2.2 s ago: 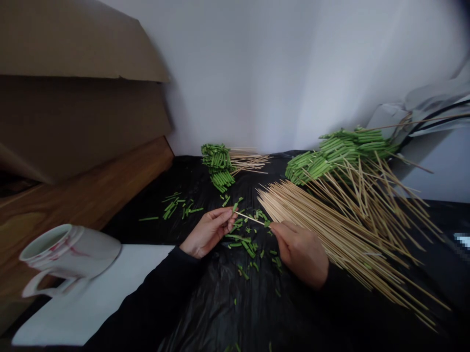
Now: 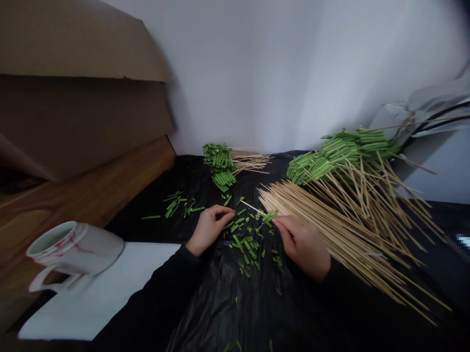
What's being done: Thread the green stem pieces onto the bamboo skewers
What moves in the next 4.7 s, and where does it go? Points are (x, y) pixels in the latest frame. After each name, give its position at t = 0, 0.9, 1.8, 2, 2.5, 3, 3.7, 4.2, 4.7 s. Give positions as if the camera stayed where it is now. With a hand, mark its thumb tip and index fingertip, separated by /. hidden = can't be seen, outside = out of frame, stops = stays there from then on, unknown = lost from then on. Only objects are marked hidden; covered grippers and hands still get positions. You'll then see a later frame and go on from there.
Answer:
bamboo skewer: (258, 211) (257, 214) (252, 219) (252, 219) (252, 221) (252, 220) (246, 223) (253, 216) (251, 221)
short green stem piece: (267, 218) (266, 219) (262, 224) (262, 224) (262, 225) (261, 225) (257, 227) (262, 221) (260, 223)
short green stem piece: hidden (229, 223) (231, 207) (232, 207) (234, 209) (234, 208) (252, 223) (258, 221) (258, 225)
left hand: (237, 215)/(237, 214) (230, 224)/(230, 223) (232, 214)/(235, 210) (232, 214)/(234, 210) (234, 216)/(234, 211) (235, 213)/(236, 210) (251, 229)/(252, 225) (209, 197)/(212, 194) (183, 200)/(173, 190)
right hand: (278, 225)/(271, 225) (278, 226)/(271, 227) (274, 232)/(266, 233) (274, 232)/(266, 232) (276, 234)/(266, 234) (272, 233)/(264, 234) (269, 236)/(262, 244) (273, 230)/(266, 233) (272, 234)/(265, 236)

